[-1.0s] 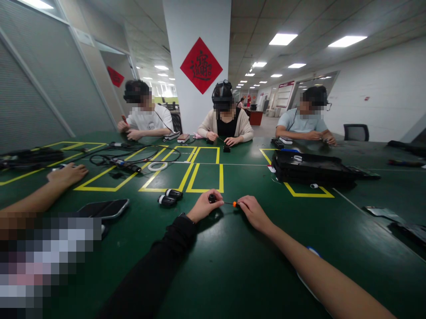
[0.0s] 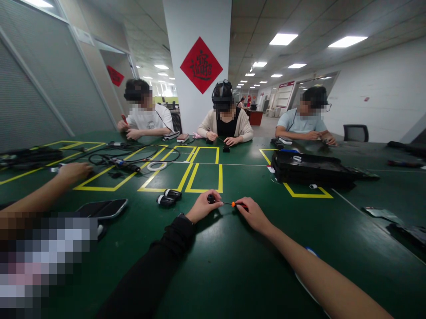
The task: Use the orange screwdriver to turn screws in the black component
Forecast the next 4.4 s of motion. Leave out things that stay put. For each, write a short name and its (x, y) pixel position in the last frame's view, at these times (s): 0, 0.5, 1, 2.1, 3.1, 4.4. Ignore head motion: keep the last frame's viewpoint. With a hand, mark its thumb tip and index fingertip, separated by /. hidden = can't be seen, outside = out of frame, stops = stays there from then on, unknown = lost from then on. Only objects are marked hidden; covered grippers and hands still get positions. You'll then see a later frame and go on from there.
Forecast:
orange and black screwdriver: (236, 204) (235, 206) (235, 205) (235, 205) (240, 202) (238, 213)
small black component: (212, 199) (211, 200) (211, 199) (211, 200) (208, 198) (228, 207)
left hand: (223, 204)/(220, 200) (223, 203)/(220, 200) (223, 203)/(220, 200) (224, 205)/(220, 200) (219, 201)/(216, 200) (225, 202)/(225, 185)
right hand: (239, 206)/(235, 205) (238, 206)/(234, 208) (238, 206)/(234, 207) (237, 209)/(233, 205) (242, 206)/(240, 203) (232, 213)/(230, 197)

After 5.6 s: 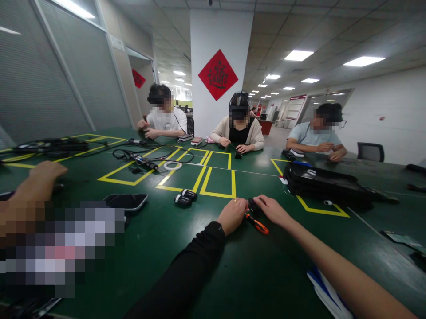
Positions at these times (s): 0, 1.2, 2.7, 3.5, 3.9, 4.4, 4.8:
small black component: (254, 206) hidden (369, 222) (369, 222) (369, 222) (357, 217) (356, 217)
left hand: (249, 209)/(247, 210) (247, 209)/(248, 209) (246, 202)/(247, 204) (247, 208)/(248, 208) (249, 218)/(249, 215) stops

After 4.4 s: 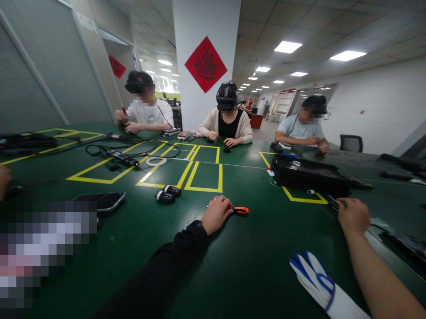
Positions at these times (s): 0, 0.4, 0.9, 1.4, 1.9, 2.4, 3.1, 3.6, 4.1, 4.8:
small black component: (335, 204) (334, 203) (333, 203) (332, 203) (330, 204) (330, 204) (337, 204) (340, 206) (342, 207) (346, 210)
small black component: (165, 197) (165, 197) (165, 197) (165, 197) (165, 197) (165, 197) (165, 197) (165, 197) (165, 197) (175, 200)
left hand: (233, 210)/(233, 208) (233, 210)/(233, 208) (234, 210)/(233, 208) (233, 210)/(232, 208) (234, 210)/(232, 208) (233, 210)/(232, 208) (233, 211)/(232, 208) (233, 210)/(232, 207) (230, 209)/(232, 207) (183, 193)/(160, 185)
right hand: (340, 202)/(339, 201) (340, 202)/(334, 201) (340, 202)/(334, 199) (337, 202)/(334, 200) (335, 202)/(329, 198) (333, 202)/(331, 201) (334, 205)/(340, 199) (340, 209)/(345, 201) (334, 193)/(345, 188) (241, 214)/(235, 209)

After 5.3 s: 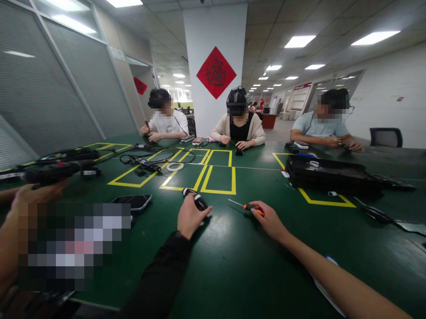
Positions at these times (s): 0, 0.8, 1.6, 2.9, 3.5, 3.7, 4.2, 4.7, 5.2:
orange and black screwdriver: (249, 207) (254, 199) (251, 200) (249, 205) stops
small black component: (199, 203) (242, 214) (238, 201) (225, 195) (225, 196) stops
left hand: (209, 206)/(198, 195) (247, 228)/(250, 199) (239, 191)/(244, 195) (232, 196)/(231, 194) (234, 199)/(232, 197) stops
right hand: (254, 209)/(249, 205) (245, 204)/(249, 205) (247, 206)/(249, 210) (250, 209)/(246, 205) (250, 210)/(247, 206) (249, 209)/(246, 209) (252, 207)/(247, 208) stops

